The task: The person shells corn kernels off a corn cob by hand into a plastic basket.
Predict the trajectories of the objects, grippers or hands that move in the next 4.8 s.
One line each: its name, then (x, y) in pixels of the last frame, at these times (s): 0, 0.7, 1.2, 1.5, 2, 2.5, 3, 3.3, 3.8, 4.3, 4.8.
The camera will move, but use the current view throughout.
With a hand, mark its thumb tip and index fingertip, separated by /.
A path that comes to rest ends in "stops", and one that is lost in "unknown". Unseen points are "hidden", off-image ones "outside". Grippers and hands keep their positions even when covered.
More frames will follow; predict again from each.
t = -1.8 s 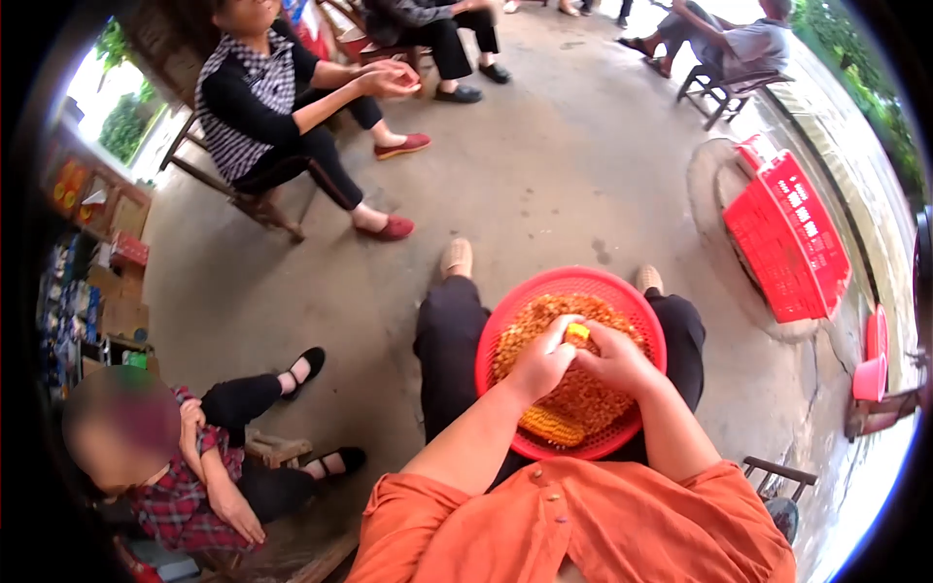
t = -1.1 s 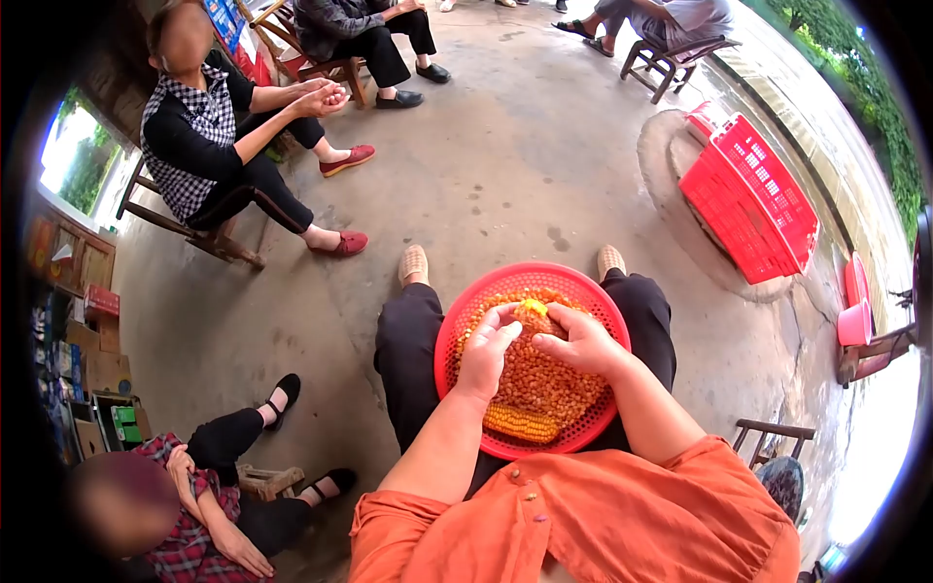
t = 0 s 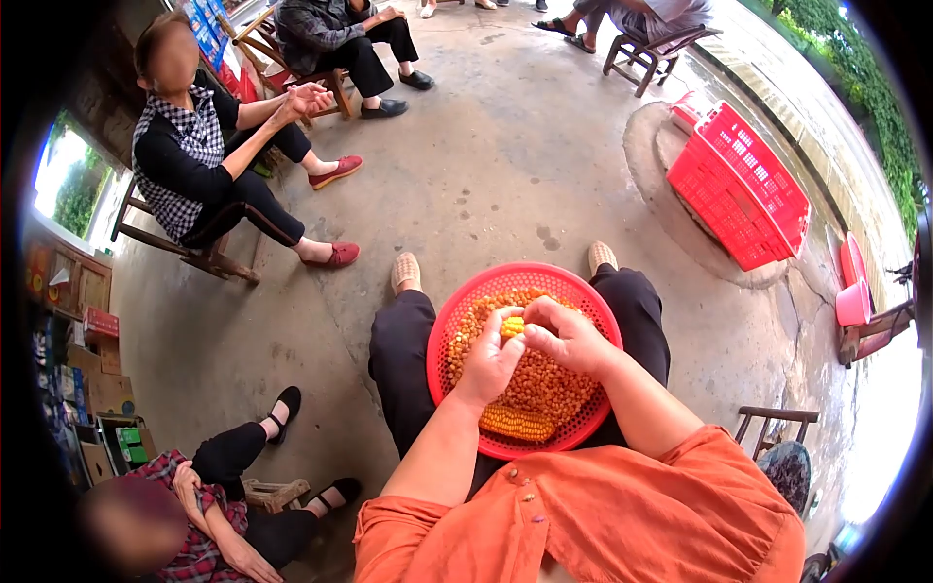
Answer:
left hand: (518, 333)/(520, 314) (536, 341)/(533, 312) (527, 334)/(522, 308) (531, 337)/(525, 312) (535, 337)/(531, 315) (529, 337)/(523, 307) (505, 322)/(517, 309) (503, 320)/(517, 307) (502, 324)/(518, 308) (503, 338)/(510, 305) (510, 332)/(515, 308)
right hand: (526, 339)/(525, 323) (540, 326)/(535, 322) (538, 313)/(535, 311) (530, 330)/(531, 316) (539, 328)/(537, 318) (542, 315)/(538, 306) (523, 340)/(518, 319) (524, 338)/(518, 316) (525, 338)/(518, 314) (527, 332)/(523, 317) (524, 336)/(526, 306)

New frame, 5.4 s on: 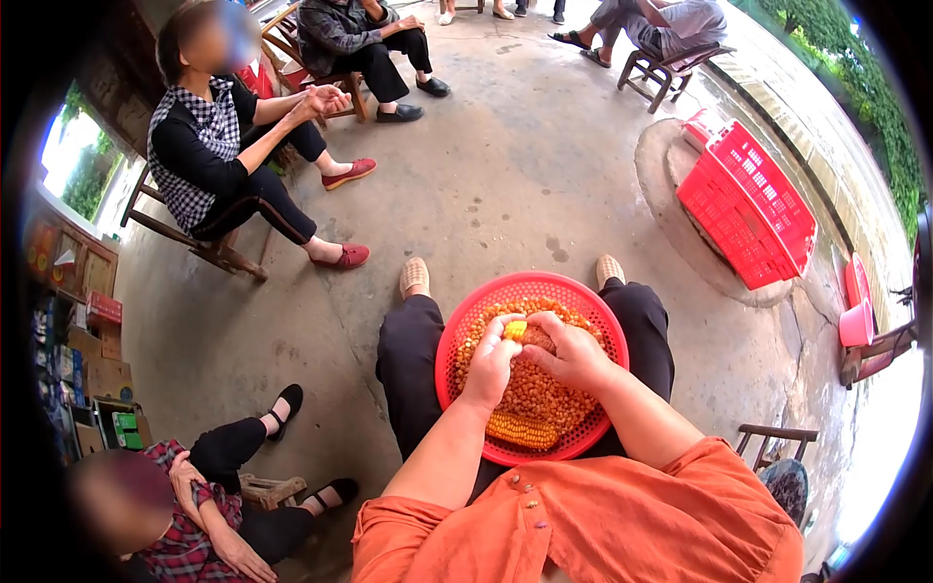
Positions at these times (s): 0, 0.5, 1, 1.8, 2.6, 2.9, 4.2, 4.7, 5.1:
left hand: (516, 343)/(524, 318) (514, 336)/(520, 316) (515, 339)/(522, 317) (514, 345)/(529, 322) (514, 333)/(522, 319) (513, 328)/(522, 322) (532, 341)/(530, 318) (502, 321)/(505, 300) (508, 327)/(527, 315)
right hand: (529, 351)/(533, 321) (529, 345)/(527, 323) (532, 341)/(531, 331) (528, 357)/(536, 345) (529, 346)/(524, 338) (527, 353)/(527, 343) (530, 348)/(538, 320) (534, 337)/(537, 323) (539, 328)/(536, 339)

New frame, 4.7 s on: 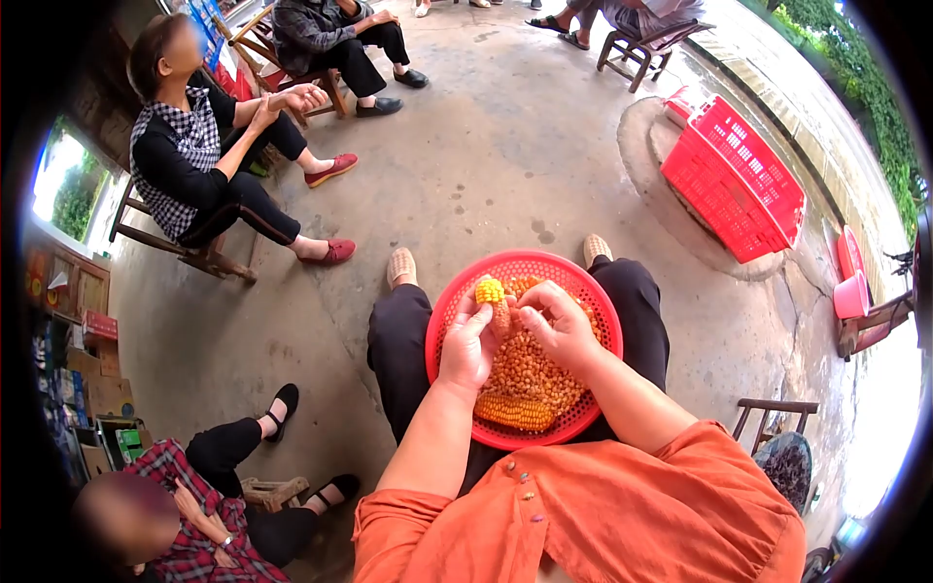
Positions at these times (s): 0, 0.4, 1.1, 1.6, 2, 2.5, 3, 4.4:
partly shelled corn cob: (493, 302) (505, 316) stops
left hand: (485, 302)/(487, 281) (492, 307)/(511, 294) stops
right hand: (518, 316)/(520, 302) (523, 307)/(521, 318) (525, 305)/(525, 322) (532, 303)/(523, 315) (531, 304)/(522, 318) (524, 308)/(518, 319) stops

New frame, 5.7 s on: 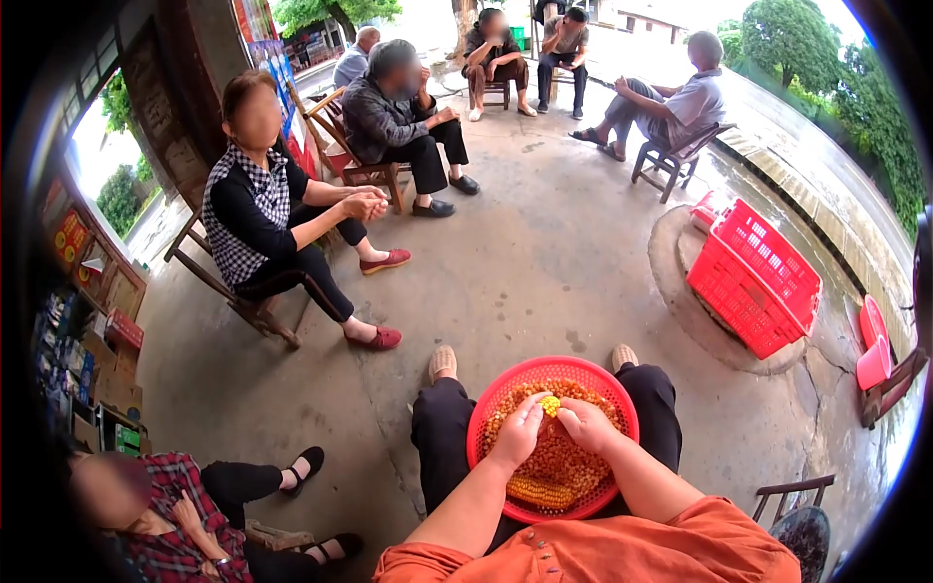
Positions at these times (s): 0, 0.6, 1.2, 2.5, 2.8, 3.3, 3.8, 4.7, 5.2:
right hand: (562, 412)/(560, 416) (565, 411)/(555, 411) (559, 398)/(554, 413) (553, 408)/(551, 411) (552, 406)/(550, 413) (556, 409)/(549, 411) (556, 421)/(545, 401) stops

